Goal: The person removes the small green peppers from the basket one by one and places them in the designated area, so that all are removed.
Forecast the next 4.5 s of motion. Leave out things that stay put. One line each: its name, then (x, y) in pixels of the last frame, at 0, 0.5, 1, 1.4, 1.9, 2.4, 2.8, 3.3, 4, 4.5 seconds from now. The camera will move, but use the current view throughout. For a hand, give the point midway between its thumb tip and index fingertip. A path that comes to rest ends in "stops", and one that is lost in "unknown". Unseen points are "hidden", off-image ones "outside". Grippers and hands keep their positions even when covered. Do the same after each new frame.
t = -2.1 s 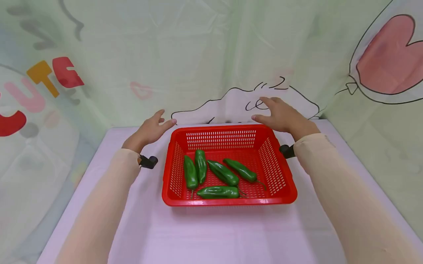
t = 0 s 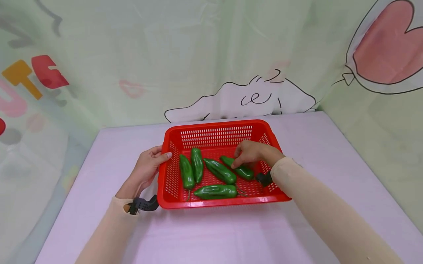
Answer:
green pepper: (239, 168) (238, 168) (238, 169) (238, 161) (243, 150) (256, 140) (269, 137) (281, 135) (289, 141) (287, 146)
right hand: (244, 163) (244, 168) (244, 168) (243, 160) (247, 147) (260, 135) (272, 131) (285, 128) (293, 134) (293, 140)

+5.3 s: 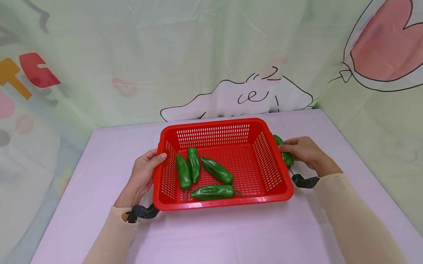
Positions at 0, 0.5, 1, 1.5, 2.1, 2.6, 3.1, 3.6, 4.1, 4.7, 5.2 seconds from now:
right hand: (289, 145) (289, 149) (288, 150) (288, 149) (292, 136) (289, 116) (267, 112) (244, 127) (232, 138) (224, 150) (222, 160)

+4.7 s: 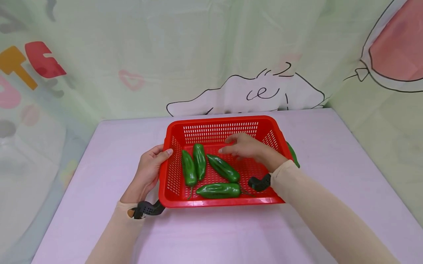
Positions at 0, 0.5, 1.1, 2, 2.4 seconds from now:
green pepper: (223, 169) (223, 169) (224, 168) (225, 161) (229, 154)
right hand: (232, 148) (229, 158) (230, 166) (230, 158) (235, 150)

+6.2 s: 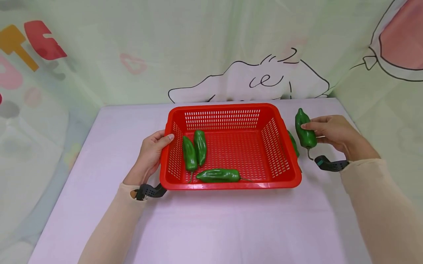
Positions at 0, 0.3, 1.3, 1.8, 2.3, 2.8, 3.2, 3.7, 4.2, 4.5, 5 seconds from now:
green pepper: (305, 130) (305, 134) (304, 140) stops
right hand: (314, 123) (315, 127) (314, 135) (314, 137) (313, 137) (313, 137) (319, 128) (304, 107) (257, 102) (235, 110) (217, 123)

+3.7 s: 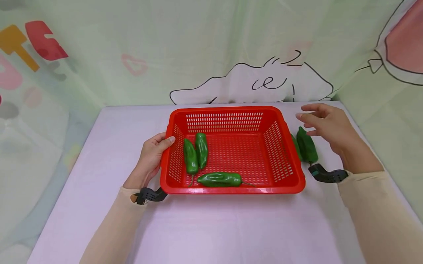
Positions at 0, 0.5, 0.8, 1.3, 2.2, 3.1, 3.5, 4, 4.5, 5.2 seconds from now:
green pepper: (202, 150) (202, 150) (202, 150) (202, 150) (202, 152) (205, 152) (205, 149) (204, 144) (207, 138) (224, 129)
right hand: (308, 110) (260, 104) (237, 112) (219, 125) (208, 142) (209, 146) (209, 143) (208, 138) (211, 133) (230, 121)

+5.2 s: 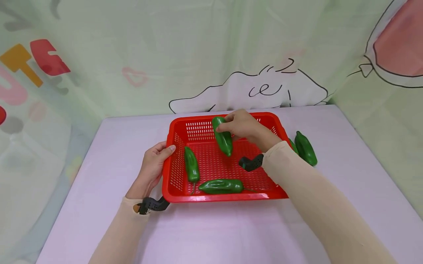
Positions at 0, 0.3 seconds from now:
green pepper: (223, 136) (234, 130)
right hand: (228, 127) (239, 122)

